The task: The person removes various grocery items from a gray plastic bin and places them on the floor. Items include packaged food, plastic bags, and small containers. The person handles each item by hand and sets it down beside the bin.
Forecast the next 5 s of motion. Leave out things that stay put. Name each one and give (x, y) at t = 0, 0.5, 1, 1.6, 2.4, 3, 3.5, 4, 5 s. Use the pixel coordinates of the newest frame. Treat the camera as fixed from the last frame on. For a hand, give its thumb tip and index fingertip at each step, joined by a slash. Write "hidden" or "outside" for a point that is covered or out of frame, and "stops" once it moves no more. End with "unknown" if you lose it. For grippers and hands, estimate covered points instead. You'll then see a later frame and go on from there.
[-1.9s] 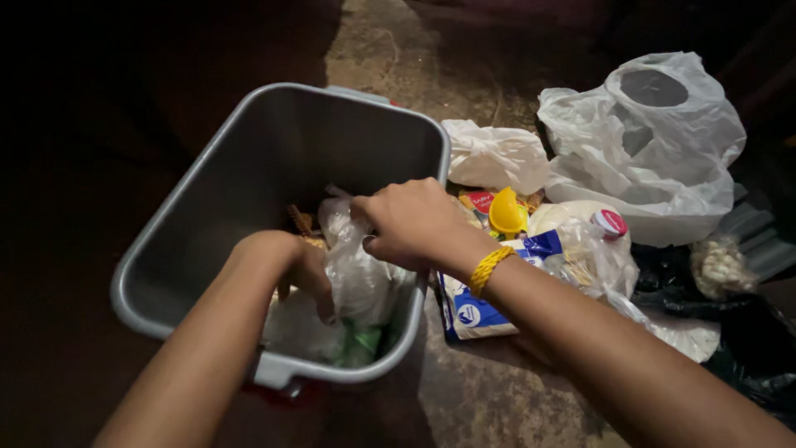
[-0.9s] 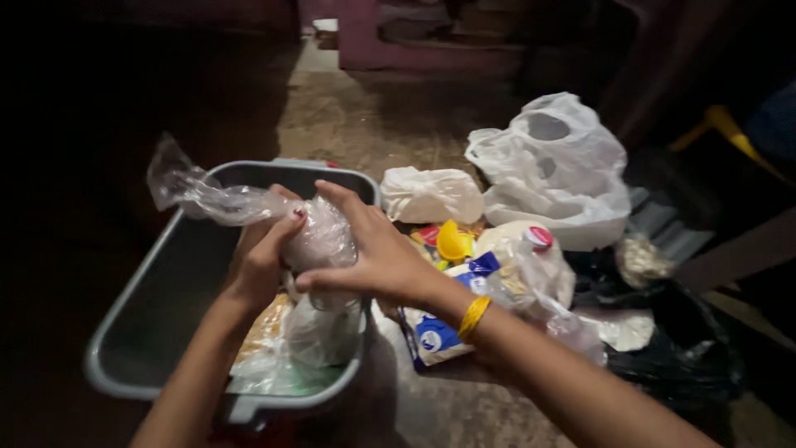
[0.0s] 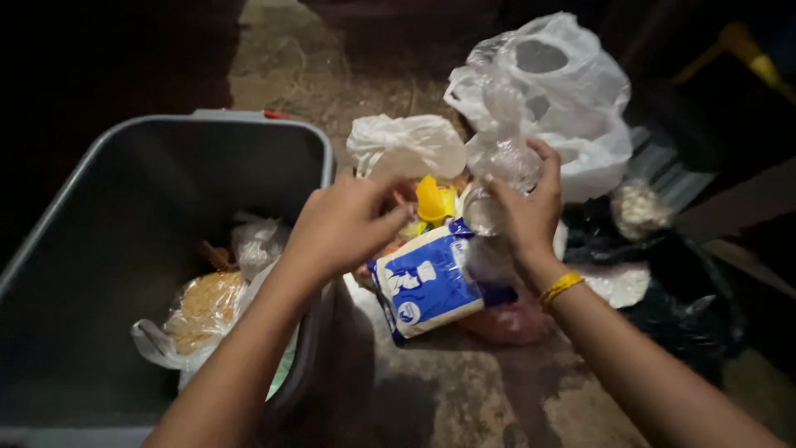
clear bag of white food with long twisted top: (500, 168) (449, 198) (418, 212) stops
knotted white plastic bag of groceries: (277, 320) (277, 320) (277, 320) (275, 314) (291, 318) (281, 328) (274, 235) (352, 74) (598, 275)
left hand: (407, 214)/(404, 198) (404, 194)/(406, 182) (282, 210)/(285, 197) (245, 343)/(248, 328) (278, 325)/(261, 305) (287, 292)/(299, 277) (243, 236)/(242, 226) (262, 96)/(262, 85) (458, 278)/(452, 247)
right hand: (489, 183)/(527, 141) (450, 222)/(461, 173) (339, 228)/(333, 180) (298, 300)/(286, 284) (282, 269)/(287, 272) (266, 262)/(254, 234) (465, 201)/(479, 165) (538, 143)/(504, 160) (606, 252)/(582, 267)

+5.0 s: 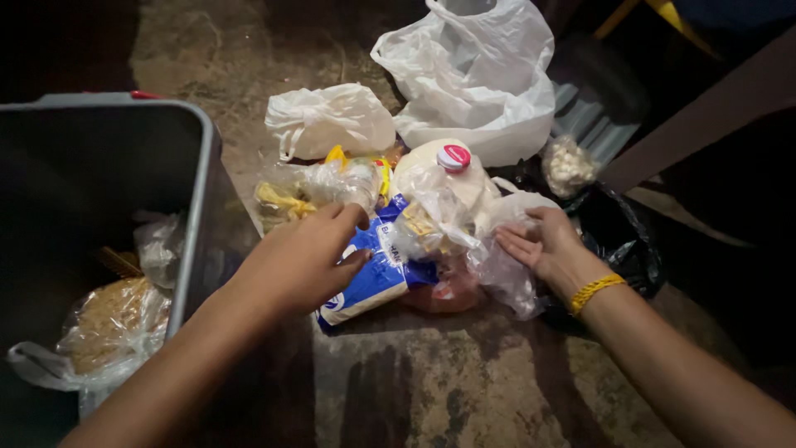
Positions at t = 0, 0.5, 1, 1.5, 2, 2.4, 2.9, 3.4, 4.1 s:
clear bag of orange lentils: (109, 321) (109, 321) (109, 321) (125, 332) (141, 329) (153, 333) (62, 338) (52, 278) (396, 167)
left hand: (365, 258)/(357, 226) (261, 231)/(262, 204) (32, 254)/(22, 234) (136, 363)/(136, 347) (142, 369)/(148, 329) (99, 318)/(121, 300) outside outside (356, 124)/(372, 90)
right hand: (527, 207)/(509, 225) (439, 157)/(433, 146) (42, 274)/(24, 228) (130, 314)/(131, 275) (130, 311)/(133, 270) (93, 308)/(111, 269) (68, 318)/(70, 236) (85, 223)/(84, 202) (415, 145)/(414, 118)

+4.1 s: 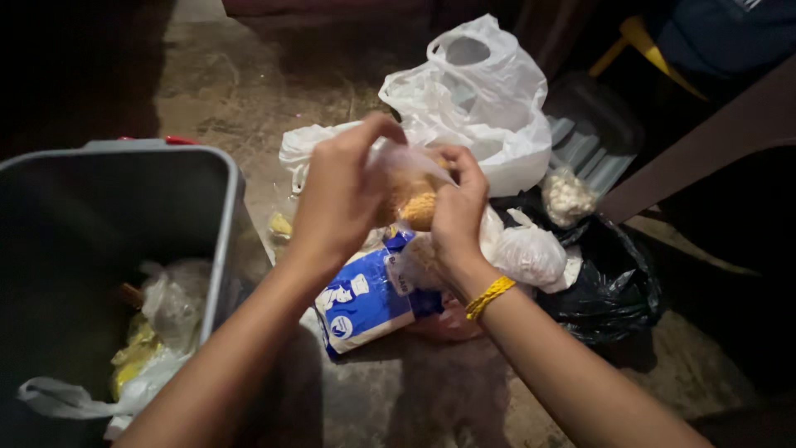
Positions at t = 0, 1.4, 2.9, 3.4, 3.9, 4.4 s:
clear bag of orange lentils: (414, 199) (376, 245) stops
small clear bag of grayish food: (178, 302) (178, 302) (166, 318) (149, 327) (134, 316) (150, 270)
left hand: (380, 163)/(395, 135) (124, 254)/(110, 235) (134, 299)/(148, 290) (131, 285)/(103, 249) (99, 253)/(68, 236) (156, 225)/(109, 201)
right hand: (430, 178)/(428, 155) (174, 299)/(152, 267) (176, 317)/(174, 288) (175, 301)/(175, 279) (159, 302)/(175, 259) (179, 191)/(177, 213)

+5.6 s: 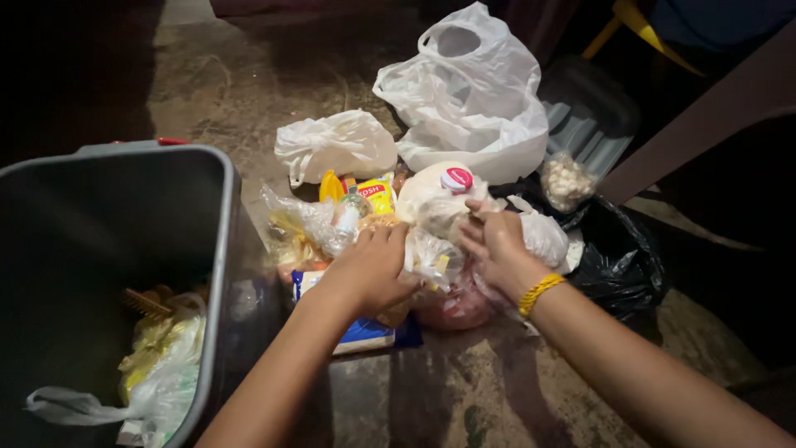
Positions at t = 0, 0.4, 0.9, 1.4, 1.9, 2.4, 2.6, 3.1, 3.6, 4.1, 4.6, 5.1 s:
small clear bag of grayish food: (450, 224) (427, 239) stops
translucent white bag with green packet: (168, 386) (168, 386) (168, 386) (168, 386) (168, 386) (166, 432) (165, 432) (144, 415) (118, 358) (65, 336) (128, 290) (351, 170)
left hand: (419, 282)/(403, 222) (415, 295)/(412, 236) (122, 256)/(124, 240) (130, 361)/(146, 345) (164, 372)/(178, 352) (177, 390)/(182, 373) (172, 381)/(174, 364) (176, 348)/(173, 334) (100, 239)/(124, 243) (36, 215)/(60, 245) (45, 160)/(81, 168) (325, 122)/(331, 119)
right hand: (479, 210)/(466, 203) (442, 214)/(435, 191) (224, 228)/(187, 206) (160, 329)/(181, 310) (162, 332)/(170, 302) (164, 331)/(167, 298) (157, 331)/(174, 302) (140, 329)/(161, 304) (120, 337)/(119, 285) (119, 320)/(92, 255) (222, 272)/(187, 220) (374, 175)/(356, 143)

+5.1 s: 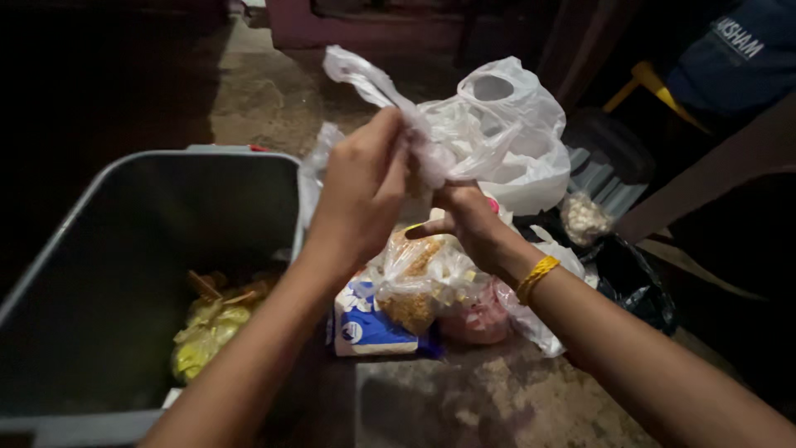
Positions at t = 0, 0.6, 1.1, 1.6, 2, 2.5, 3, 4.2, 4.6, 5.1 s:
gray plastic bin: (143, 292) (143, 292) (143, 292) (143, 292) (141, 301) (238, 303) (204, 308) (140, 324) stops
translucent white bag with green packet: (417, 180) (425, 240) (393, 237) stops
clear bag of beige pasta: (253, 353) (253, 353) (253, 353) (253, 353) (253, 353) (267, 350) (280, 357) (282, 367) (278, 368) (270, 364)
left hand: (405, 138)/(408, 136) (420, 213)/(400, 232) (401, 210)/(398, 208) (247, 251)/(240, 248) (268, 346)/(259, 330) (319, 372)/(320, 363) (250, 368)/(235, 355) (255, 335)/(253, 314) (264, 334)/(261, 305) (263, 317)/(259, 289)
right hand: (428, 188)/(411, 160) (456, 244)/(437, 230) (410, 229)/(394, 200) (285, 280)/(266, 254) (276, 290)/(242, 283) (313, 326)/(327, 315) (292, 315)/(297, 310) (233, 297)/(227, 286) (229, 299)/(222, 284) (206, 275)/(206, 261)

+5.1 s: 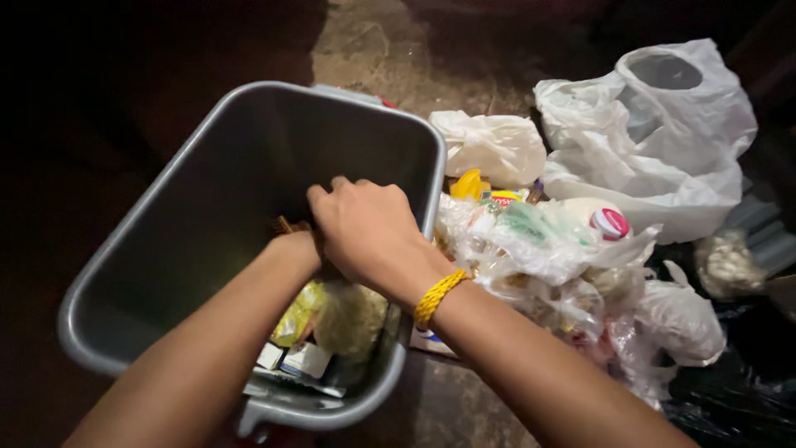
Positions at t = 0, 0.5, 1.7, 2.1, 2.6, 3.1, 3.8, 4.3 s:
gray plastic bin: (259, 255) (269, 226) (269, 226) (269, 226) (269, 226) (269, 226) (263, 255) (258, 243)
clear bag of beige pasta: (350, 320) (297, 213) (516, 149) (604, 216) (592, 243) (598, 251) stops
clear bag of yellow packets: (298, 314) (298, 314) (298, 314) (298, 314) (298, 314) (298, 314) (312, 254) (302, 280)
left hand: (354, 272)/(352, 242) (249, 93)/(263, 126) (493, 133)/(489, 112) (592, 205)/(575, 187) (546, 216)/(546, 204) (309, 190)/(316, 187) (316, 295)/(302, 276) (314, 305)/(302, 280)
right hand: (329, 225)/(331, 210) (348, 193)/(340, 148) (570, 150)/(580, 111) (646, 205)/(669, 184) (635, 219)/(661, 188) (392, 287)/(387, 248) (381, 310)/(374, 289) (376, 275)/(351, 253)

